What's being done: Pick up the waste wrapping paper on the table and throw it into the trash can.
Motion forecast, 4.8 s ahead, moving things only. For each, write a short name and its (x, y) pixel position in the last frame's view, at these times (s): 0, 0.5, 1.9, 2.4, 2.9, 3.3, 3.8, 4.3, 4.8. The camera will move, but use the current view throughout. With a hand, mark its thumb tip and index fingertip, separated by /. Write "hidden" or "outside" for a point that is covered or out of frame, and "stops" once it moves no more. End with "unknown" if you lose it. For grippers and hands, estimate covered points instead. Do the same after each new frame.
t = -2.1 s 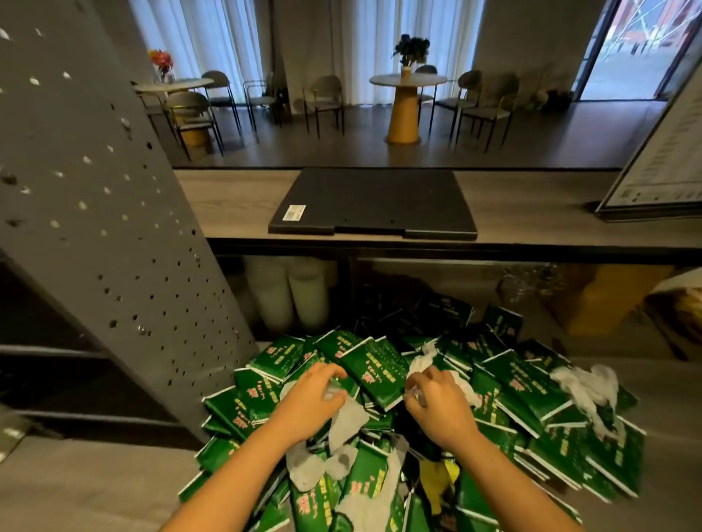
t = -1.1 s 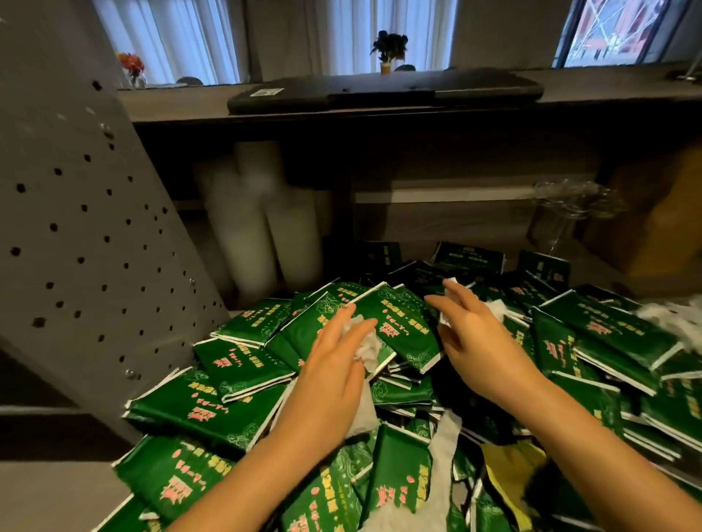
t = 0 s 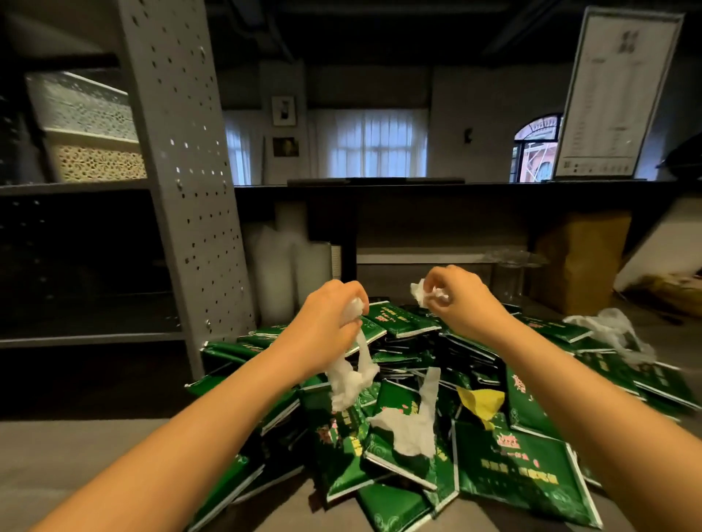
crumpled white wrapping paper: (351, 367) (138, 516) outside outside stops
small white paper wad: (428, 292) (241, 432) outside outside hidden hidden hidden hidden hidden
torn white paper strip: (414, 422) (414, 422) (414, 422) (414, 422) (414, 422) (414, 422) (414, 422) (431, 409) (433, 389)
yellow paper scrap: (480, 403) (480, 403) (480, 403) (480, 403) (480, 403) (480, 403) (480, 403) (475, 401) (460, 396)
left hand: (355, 315)/(366, 311) (219, 423)/(206, 408) outside outside outside outside (393, 462)/(399, 409) (440, 429)/(436, 377) (424, 383)/(442, 369)
right hand: (422, 293)/(421, 288) (255, 407)/(258, 403) outside outside outside outside (449, 430)/(434, 422) (471, 417)/(467, 401) (470, 396)/(469, 393)

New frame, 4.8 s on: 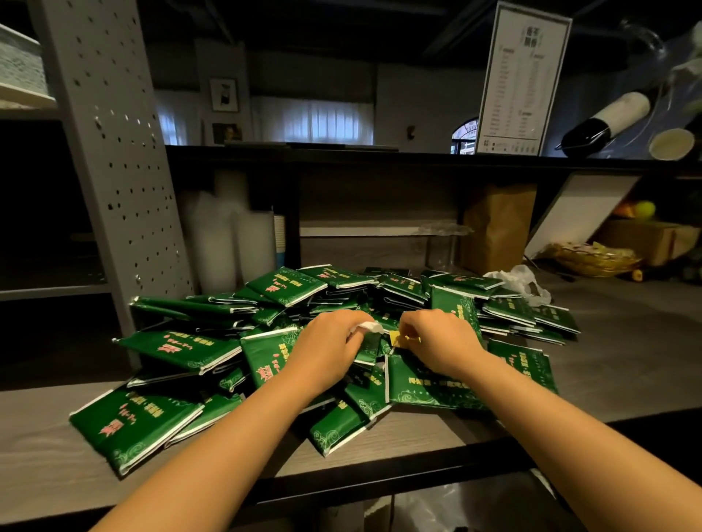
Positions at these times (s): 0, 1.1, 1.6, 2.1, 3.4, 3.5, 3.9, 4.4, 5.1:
torn white paper strip: (370, 327) outside outside outside hidden hidden hidden hidden hidden
yellow paper scrap: (395, 337) outside outside outside hidden hidden hidden hidden hidden
long crumpled white wrapping paper: (519, 283) (519, 283) (519, 283) (519, 283) (519, 283) (519, 283) (519, 283) (519, 283) (504, 278)
left hand: (361, 321)/(377, 310) outside outside outside outside outside (341, 386)/(352, 351) (454, 315)/(452, 296) (498, 284)/(487, 269)
right hand: (403, 335)/(403, 334) (25, 504)/(25, 505) outside outside outside outside (353, 392)/(340, 383) (468, 313)/(459, 311) (503, 286)/(501, 279)

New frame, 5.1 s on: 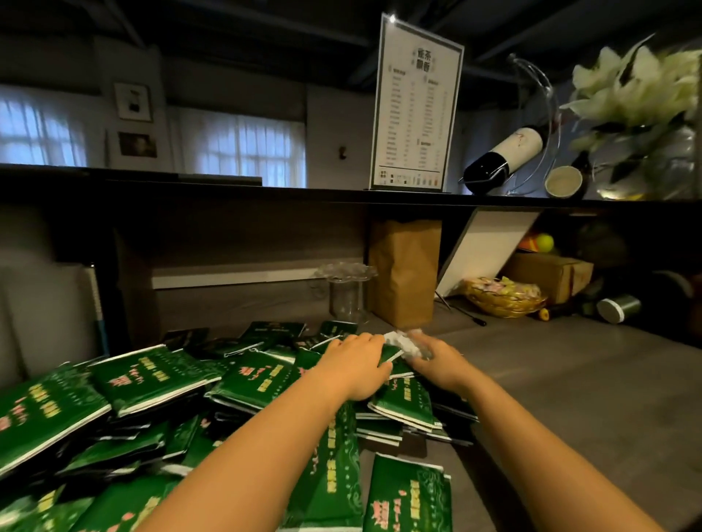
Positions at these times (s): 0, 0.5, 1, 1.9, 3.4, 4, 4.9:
long crumpled white wrapping paper: (406, 343) (430, 342) (454, 346) (431, 328) outside outside hidden
left hand: (393, 360)/(383, 335) (420, 356)/(416, 335) (423, 361)/(412, 364) (395, 291)/(406, 300) outside outside unknown
right hand: (404, 355)/(404, 342) (440, 335)/(429, 345) (486, 336)/(476, 340) (475, 321)/(461, 314) outside outside unknown

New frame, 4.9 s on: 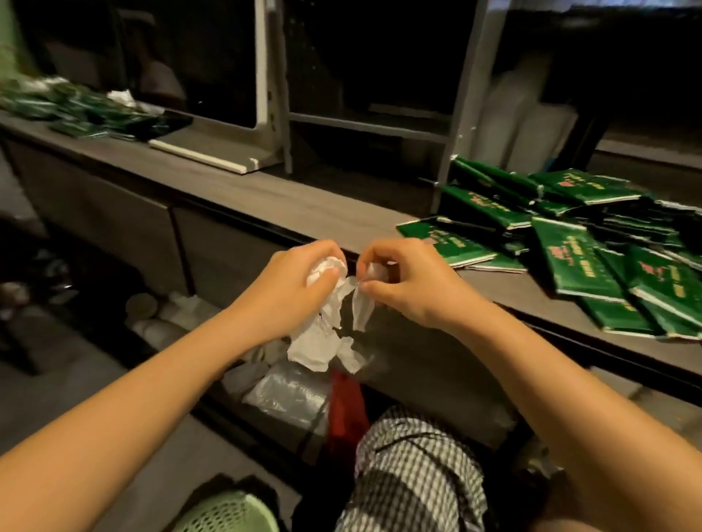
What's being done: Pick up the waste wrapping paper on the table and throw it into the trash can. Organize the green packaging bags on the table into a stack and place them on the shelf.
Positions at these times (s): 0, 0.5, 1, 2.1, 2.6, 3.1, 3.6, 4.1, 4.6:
long crumpled white wrapping paper: (332, 313) (203, 435) outside hidden hidden hidden hidden hidden hidden
green packaging bag: (585, 186) (585, 186) (585, 186) (585, 186) (585, 186) (585, 186) (572, 201) (600, 195) (617, 169)
left hand: (332, 269)/(340, 274) (201, 433)/(205, 419) (210, 529)/(202, 519) (362, 347)/(381, 323) (556, 252)/(565, 234) (594, 184)/(569, 173) (591, 207)/(588, 177) (613, 171)/(603, 146) (602, 165)/(579, 107)
right hand: (353, 288)/(349, 285) (227, 425)/(221, 424) outside/(215, 529) (385, 354)/(379, 347) (564, 260)/(546, 246) (633, 187)/(627, 180) (607, 188)/(623, 179) (634, 185)/(657, 155) (649, 162)/(685, 112)

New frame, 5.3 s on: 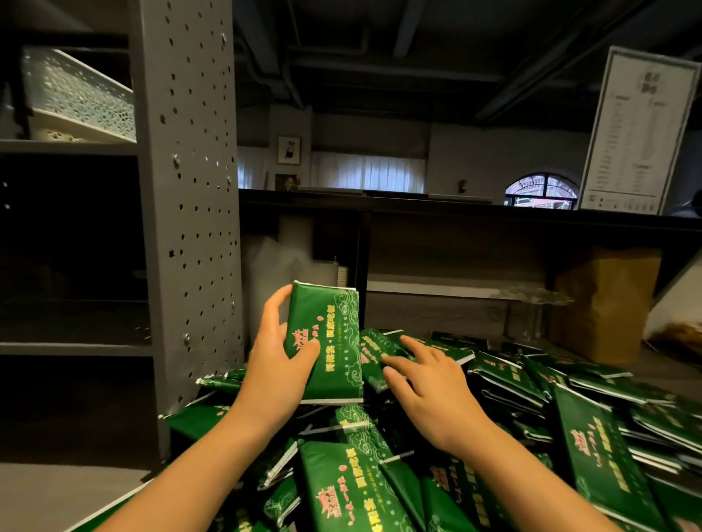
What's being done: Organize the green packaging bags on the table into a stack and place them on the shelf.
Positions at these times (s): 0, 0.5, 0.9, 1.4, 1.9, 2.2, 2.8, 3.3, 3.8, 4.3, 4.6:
green packaging bag: (326, 343) (318, 343) (326, 353) (324, 361) (339, 362) hidden hidden hidden hidden hidden hidden
green packaging bag: (378, 355) (384, 362) (410, 321) (345, 350) (347, 354) (342, 353) (354, 357) (364, 359) (326, 363) hidden hidden
green packaging bag: hidden hidden hidden hidden (408, 348) (408, 348) (429, 364) (431, 361) (374, 345) (350, 356) (325, 344)
left hand: (313, 337)/(305, 285) (309, 334)/(282, 287) (313, 342)/(304, 305) (332, 333)/(312, 302) (324, 335)/(320, 299) (323, 330)/(325, 295) (330, 335)/(325, 292) (330, 337)/(327, 294) (324, 338)/(329, 305) (343, 347)/(331, 299) (316, 331)/(302, 285)
right hand: (382, 364)/(377, 355) (386, 379)/(397, 321) (423, 329)/(421, 283) (348, 364)/(366, 300) (412, 337)/(411, 306) (419, 353)/(420, 353) (432, 350)/(435, 340) (430, 349)/(443, 309) (384, 338)/(396, 283) (374, 344)/(379, 296) (417, 348)/(411, 321)

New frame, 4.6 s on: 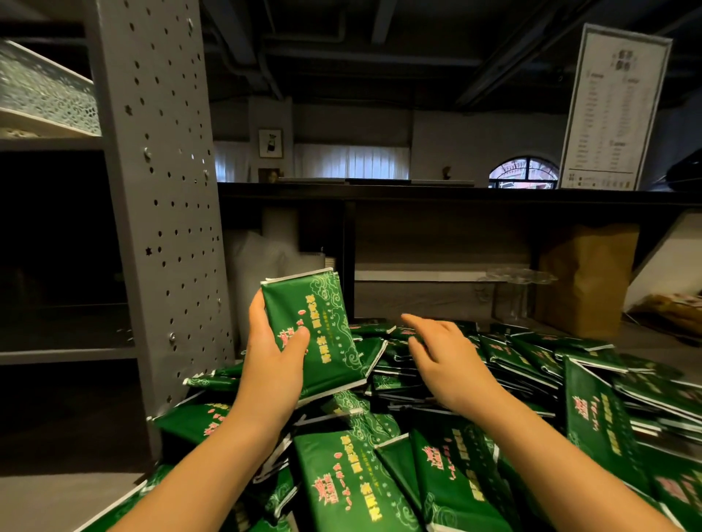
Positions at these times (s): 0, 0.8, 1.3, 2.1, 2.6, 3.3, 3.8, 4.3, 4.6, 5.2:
green packaging bag: (314, 333) (326, 342) (327, 343) (313, 344) hidden hidden hidden hidden hidden hidden
green packaging bag: (401, 353) (406, 357) (409, 371) (366, 318) (331, 342) (328, 347) (335, 350) (323, 343) (303, 341) hidden
green packaging bag: hidden hidden hidden hidden hidden (413, 348) (420, 358) (416, 301) (360, 338) (314, 332)
left hand: (304, 322)/(288, 277) (316, 328)/(302, 282) (315, 329)/(298, 280) (309, 324)/(297, 279) (332, 335)/(295, 275) (326, 335)/(292, 277) (336, 335)/(295, 280) (318, 328)/(298, 291) (319, 321)/(310, 278) (306, 316)/(269, 265)
right hand: (407, 333)/(400, 307) (399, 365)/(421, 342) (407, 376)/(413, 328) (377, 330)/(379, 270) (363, 330)/(361, 286) (429, 343)/(431, 340) (418, 366)/(436, 310) (415, 293)/(413, 270) (363, 327)/(366, 283) (407, 333)/(391, 320)

